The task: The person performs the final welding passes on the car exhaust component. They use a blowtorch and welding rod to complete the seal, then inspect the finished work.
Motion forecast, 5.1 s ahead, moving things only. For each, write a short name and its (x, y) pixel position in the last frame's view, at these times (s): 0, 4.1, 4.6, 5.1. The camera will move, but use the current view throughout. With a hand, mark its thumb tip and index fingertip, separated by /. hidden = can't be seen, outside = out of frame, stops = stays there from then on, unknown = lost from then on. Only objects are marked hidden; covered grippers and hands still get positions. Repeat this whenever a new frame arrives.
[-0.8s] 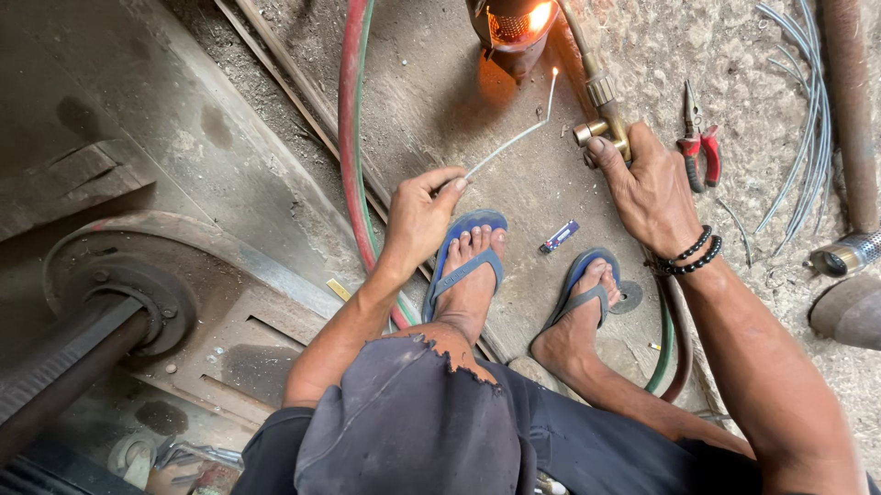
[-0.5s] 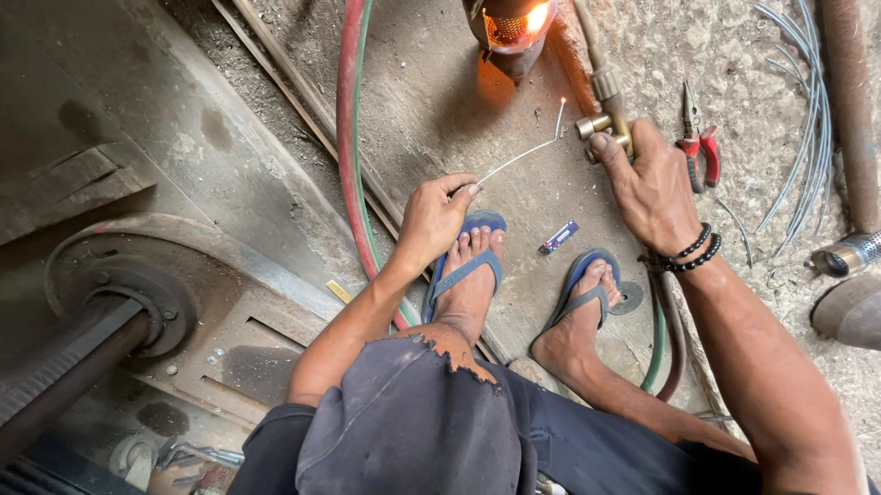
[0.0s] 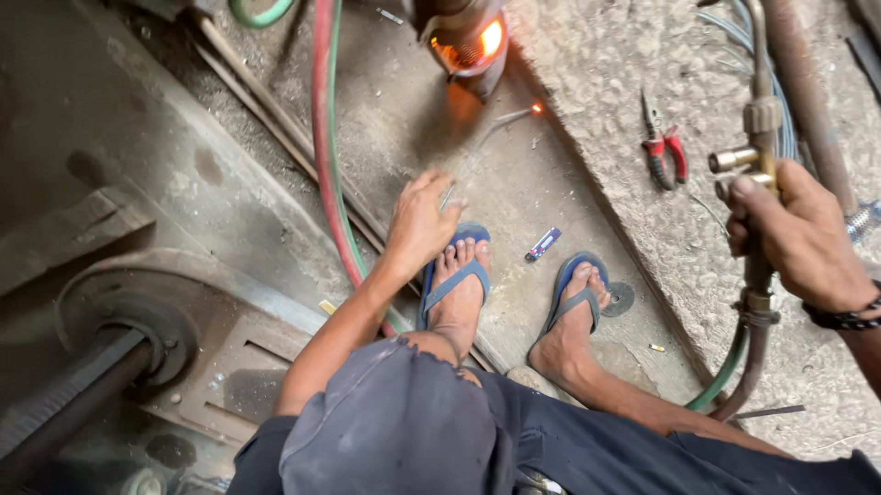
brass gas welding torch: (761, 162) (792, 233) (778, 243) (782, 250)
thin bent welding rod: (468, 158) (456, 198) stops
car exhaust pipe with converter housing: (463, 30) hidden hidden (428, 40)
right hand: (743, 190)/(743, 197) (769, 241)/(767, 261) (752, 251)/(747, 269) (767, 251)/(748, 276)

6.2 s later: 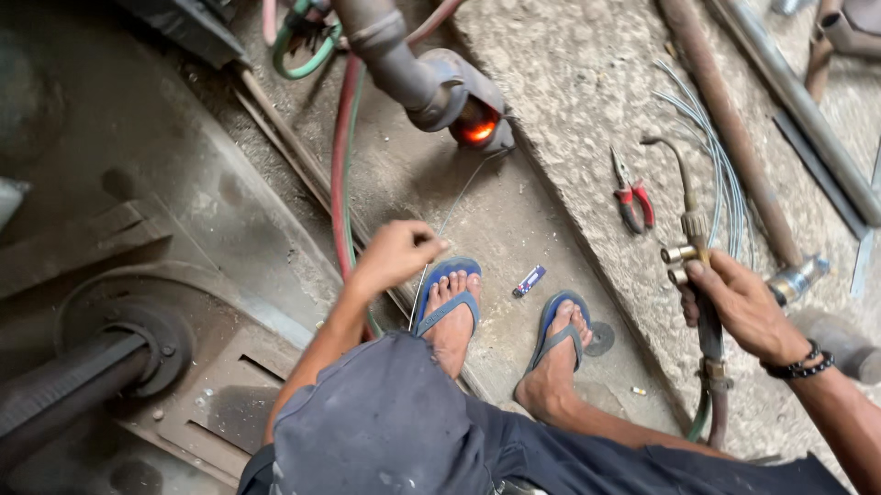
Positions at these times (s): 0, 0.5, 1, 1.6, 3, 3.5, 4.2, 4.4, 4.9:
brass gas welding torch: (699, 253) (658, 199) (644, 212) (659, 228) (545, 210) (541, 201) (542, 196) (545, 196) (550, 194)
thin bent welding rod: (443, 227) (445, 223) (454, 219) (464, 225) (427, 193) (439, 198) (446, 194) stops
left hand: (449, 251)/(444, 257) (419, 259)/(432, 259) (441, 266)/(438, 262) (432, 271)/(441, 261) (403, 248)/(413, 242) (415, 245)/(422, 237) (417, 244)/(420, 234) stops
right hand: (693, 273)/(688, 294) (647, 223)/(647, 225) (624, 230)/(623, 236) (631, 248)/(630, 259) (529, 219)/(541, 236) (527, 217)/(539, 234) (528, 214)/(536, 226) (536, 212)/(538, 204) (541, 206)/(544, 202)

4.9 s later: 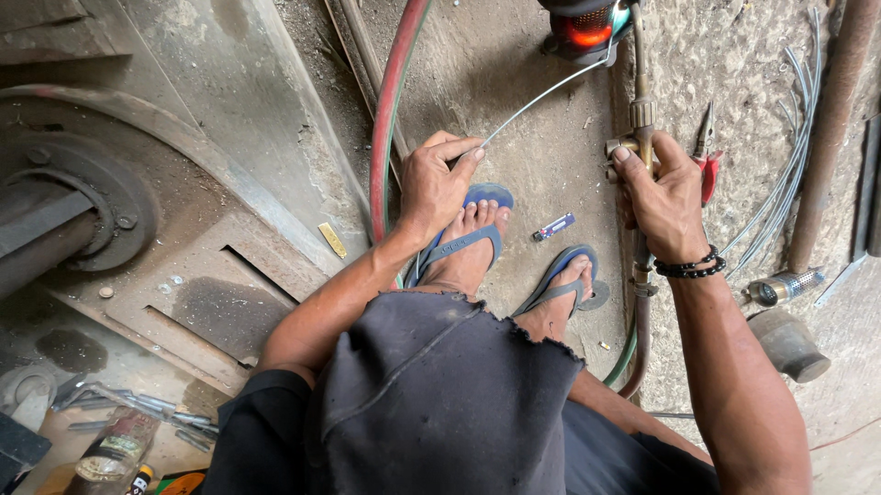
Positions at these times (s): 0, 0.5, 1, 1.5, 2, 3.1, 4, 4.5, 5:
right hand: (628, 155)/(630, 150) (625, 159)/(624, 171) (622, 155)/(623, 174) (619, 158)/(621, 182) (629, 156)/(630, 152) (629, 156)/(629, 152) (621, 156)/(620, 173) (628, 155)/(626, 174) (619, 159)/(618, 179)

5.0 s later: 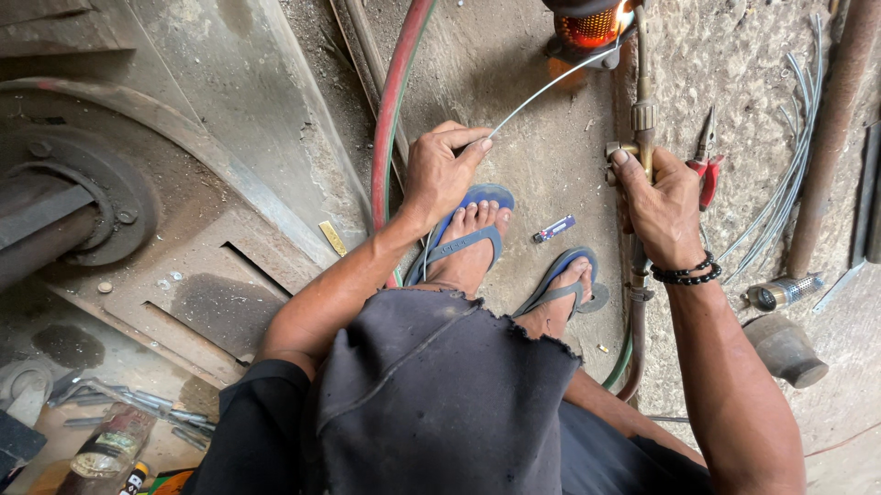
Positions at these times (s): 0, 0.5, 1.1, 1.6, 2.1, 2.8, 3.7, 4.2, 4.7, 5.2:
right hand: (621, 161)/(620, 181) (629, 164)/(631, 187) (628, 165)/(630, 187) (627, 169)/(627, 190) (630, 168)/(628, 188) stops

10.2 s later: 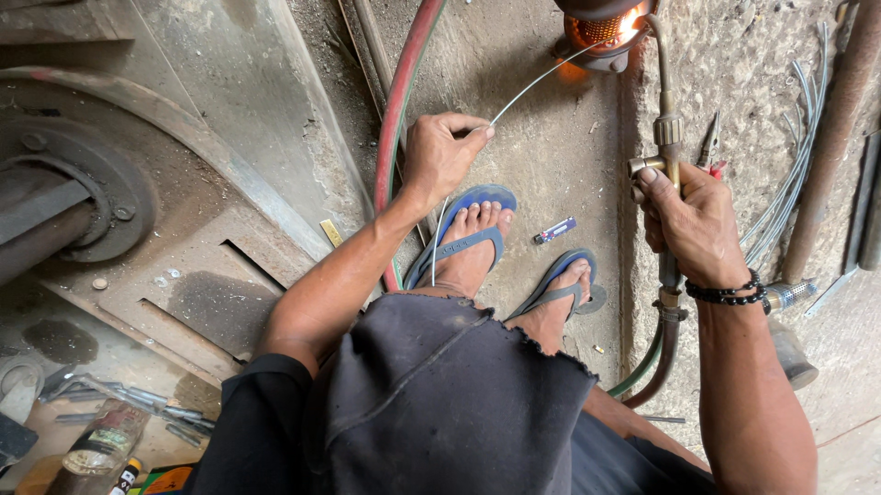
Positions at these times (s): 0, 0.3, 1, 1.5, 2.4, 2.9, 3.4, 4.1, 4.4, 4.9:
thin bent welding rod: (524, 91) (525, 91) (531, 71) (533, 78) (538, 80) (534, 79) (535, 78) (534, 81) stops
left hand: (492, 137)/(492, 136) (493, 136)/(494, 135) (487, 106)/(496, 102) (489, 114)/(499, 115) (493, 116)/(501, 120) (489, 116)/(498, 113) (492, 117)/(499, 110) (491, 119)/(498, 116) (493, 121)/(500, 113) (500, 123)/(506, 115)
right hand: (644, 176)/(650, 208) (644, 176)/(649, 207) (642, 175)/(650, 202) (639, 172)/(644, 197) (638, 171)/(638, 187) (645, 180)/(648, 205) stops

